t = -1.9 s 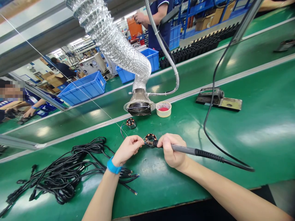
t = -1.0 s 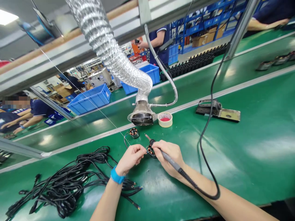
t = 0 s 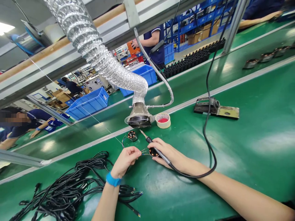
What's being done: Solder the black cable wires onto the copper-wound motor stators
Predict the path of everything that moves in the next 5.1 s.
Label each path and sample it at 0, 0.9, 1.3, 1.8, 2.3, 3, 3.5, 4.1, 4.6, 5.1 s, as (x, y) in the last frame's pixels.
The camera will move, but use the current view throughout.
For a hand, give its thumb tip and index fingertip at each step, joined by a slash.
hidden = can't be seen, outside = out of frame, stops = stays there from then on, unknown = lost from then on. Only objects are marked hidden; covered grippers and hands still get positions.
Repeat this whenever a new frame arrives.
left hand: (143, 152)/(140, 156) (146, 152)/(144, 156) (147, 154)/(144, 154) (148, 154)/(146, 160) (152, 157)/(147, 159) (148, 152)/(148, 156) (148, 150)/(147, 159) (148, 155)/(143, 155) (148, 154)/(144, 157) (149, 153)/(147, 159)

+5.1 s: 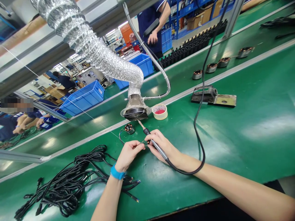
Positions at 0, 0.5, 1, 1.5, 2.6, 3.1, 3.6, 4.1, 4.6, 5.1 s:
soldering iron: (158, 147) (157, 147) (158, 148) (158, 148) (164, 147) (172, 151) (169, 154) (170, 154) stops
right hand: (151, 145)/(145, 141) (151, 146)/(145, 141) (151, 146)/(145, 141) (151, 146)/(145, 141) (153, 140)/(150, 138) (159, 146)/(157, 150) (155, 149)/(153, 153) (157, 148)/(154, 153) stops

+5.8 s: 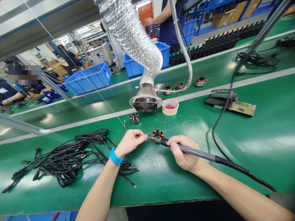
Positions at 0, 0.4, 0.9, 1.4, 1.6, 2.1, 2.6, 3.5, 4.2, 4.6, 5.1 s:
soldering iron: (189, 150) (184, 149) (193, 150) (194, 149) (193, 148) (193, 148) (194, 148) (194, 148) (194, 148) (193, 148) (198, 148)
thin solder wire: (122, 123) (123, 123) (122, 124) (123, 123) (122, 122) (122, 123) (122, 122) (123, 122) (123, 121) (123, 123) (126, 117)
left hand: (148, 136)/(146, 142) (149, 135)/(146, 142) (149, 136)/(146, 142) (149, 135)/(146, 141) (150, 135)/(146, 141) (151, 135)/(147, 141) (152, 134)/(147, 141) (151, 137)/(146, 139) (148, 132)/(142, 137) (149, 130)/(148, 135) (141, 124)/(141, 127)
right hand: (172, 141)/(168, 145) (169, 141)/(165, 145) (174, 140)/(170, 143) (176, 139)/(172, 142) (177, 139)/(173, 142) (178, 138)/(173, 142) (178, 139)/(173, 142) (179, 139)/(174, 142) (179, 137)/(173, 141) (178, 138)/(173, 141) (183, 137)/(180, 135)

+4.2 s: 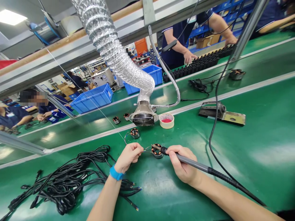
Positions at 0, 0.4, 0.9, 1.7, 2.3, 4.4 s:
soldering iron: (185, 160) (185, 160) (189, 160) (189, 156) (182, 148) (216, 157)
copper-wound motor stator: (116, 120) (116, 120) (116, 120) (116, 120) (96, 122) hidden
copper-wound motor stator: (127, 117) (127, 117) (127, 117) (127, 117) (127, 117) (133, 157)
left hand: (146, 147)/(141, 152) (147, 145)/(147, 149) (139, 138)/(139, 142) (128, 128)/(123, 120) (104, 123)/(101, 122) (138, 161)/(136, 159)
right hand: (172, 150)/(167, 154) (171, 151)/(167, 155) (176, 149)/(171, 148) (178, 148)/(176, 142) (173, 141)/(171, 136) (203, 145)/(202, 139)

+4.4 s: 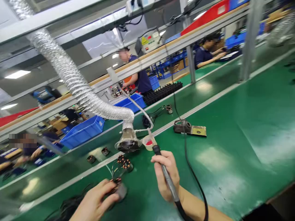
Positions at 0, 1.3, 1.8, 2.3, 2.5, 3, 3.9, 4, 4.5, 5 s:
soldering iron: (165, 172) (158, 164) (157, 167) (159, 168) (162, 169) (166, 165) (155, 172) stops
copper-wound motor stator: (119, 189) (163, 155) stops
copper-wound motor stator: (91, 159) hidden (89, 160) (92, 161) (90, 160) (129, 183) (148, 162) stops
thin solder wire: (105, 169) (105, 169) (105, 169) hidden hidden hidden (113, 175) (112, 174) (99, 173) (109, 145)
right hand: (159, 164)/(154, 158) (151, 157)/(148, 153) (151, 161)/(147, 155) (154, 160)/(148, 156) (156, 159)/(151, 155) (158, 156)/(154, 151) (147, 164)/(143, 159) stops

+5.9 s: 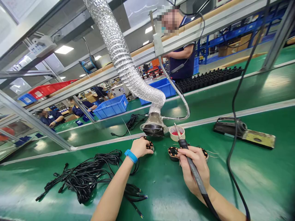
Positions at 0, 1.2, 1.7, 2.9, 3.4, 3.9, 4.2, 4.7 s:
soldering iron: (194, 170) (190, 169) (182, 172) (174, 167) (173, 160) (177, 159) (183, 154) (177, 159)
copper-wound motor stator: (150, 147) (111, 133) stops
copper-wound motor stator: (144, 139) (122, 126) stops
black cable: (135, 169) (131, 145) (97, 132) stops
bundle of black cables: (85, 176) (85, 176) (86, 174) (81, 180) (81, 182) (83, 174) (84, 176) (85, 178)
left hand: (153, 152)/(149, 147) (122, 132)/(122, 135) (109, 159)/(111, 152) (94, 168)/(102, 157) (103, 163)/(111, 154) (111, 174)/(119, 169) (114, 173)/(113, 172) (113, 174)/(113, 168)
right hand: (181, 156)/(179, 150) (178, 156)/(175, 150) (173, 159)/(168, 153) (166, 157)/(161, 151) (167, 152)/(165, 143) (168, 151)/(168, 141) (176, 146)/(174, 138) (173, 155)/(167, 148)

